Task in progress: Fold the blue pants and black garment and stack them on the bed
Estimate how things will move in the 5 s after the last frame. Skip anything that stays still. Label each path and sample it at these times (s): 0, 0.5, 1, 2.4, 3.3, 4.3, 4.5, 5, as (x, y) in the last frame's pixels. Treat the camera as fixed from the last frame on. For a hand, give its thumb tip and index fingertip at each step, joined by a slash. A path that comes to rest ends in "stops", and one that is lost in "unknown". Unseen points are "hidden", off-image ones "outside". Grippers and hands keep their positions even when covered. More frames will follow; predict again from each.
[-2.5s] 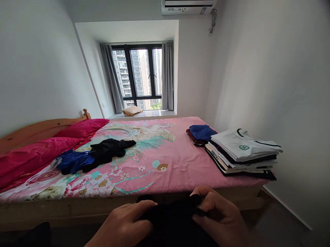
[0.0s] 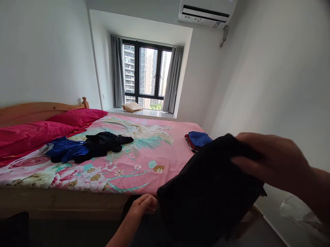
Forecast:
black shorts: (209, 193) (219, 200) (220, 204) (222, 185) (173, 149) (162, 168) (164, 171) (168, 172)
right hand: (232, 157)/(230, 149) (248, 155)/(248, 150) (252, 154)/(249, 150) (267, 143)/(267, 143) (210, 140)/(205, 136) (188, 171)/(189, 175) (191, 172)/(190, 174) (194, 170)/(192, 172)

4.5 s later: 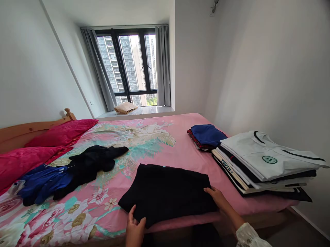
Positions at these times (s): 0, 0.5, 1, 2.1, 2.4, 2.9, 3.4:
black shorts: (168, 193) (173, 194) stops
left hand: (142, 212)/(133, 206) (175, 182)/(173, 172) (180, 184)/(175, 171) (149, 203)/(147, 192) (151, 189)/(157, 189) (174, 188)/(177, 177) (160, 181)/(158, 171)

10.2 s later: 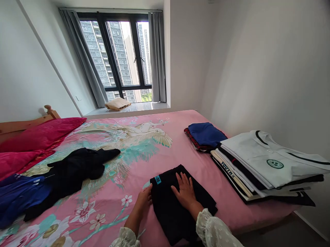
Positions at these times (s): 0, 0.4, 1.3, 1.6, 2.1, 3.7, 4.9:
black shorts: (179, 203) (181, 203) (177, 206) (178, 207) (185, 173) (163, 198) (166, 201)
left hand: (152, 182)/(153, 184) (159, 185)/(157, 178) (158, 188)/(154, 183) (164, 190)/(162, 186) (168, 189)/(179, 184) (114, 218)/(120, 216) (123, 224)/(131, 213)
right hand: (172, 186)/(177, 173) (172, 191)/(176, 176) (196, 194)/(201, 187) (197, 197)/(198, 189) (196, 166)/(196, 162) (201, 205)/(198, 194) (182, 205)/(173, 200)

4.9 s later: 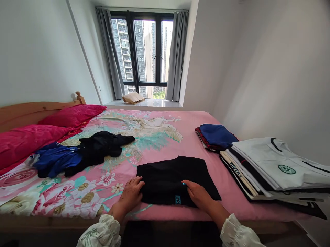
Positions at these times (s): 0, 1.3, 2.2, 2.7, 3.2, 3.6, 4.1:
left hand: (138, 191)/(145, 184) (151, 178)/(153, 178) (153, 182)/(151, 170) (141, 199)/(144, 187) (138, 197)/(143, 190) (134, 197)/(139, 189) (133, 197)/(139, 190)
right hand: (189, 186)/(181, 182) (177, 181)/(176, 173) (178, 171)/(181, 164) (228, 207)/(228, 198) (216, 211)/(212, 204) (217, 209)/(214, 205) (217, 207)/(210, 205)

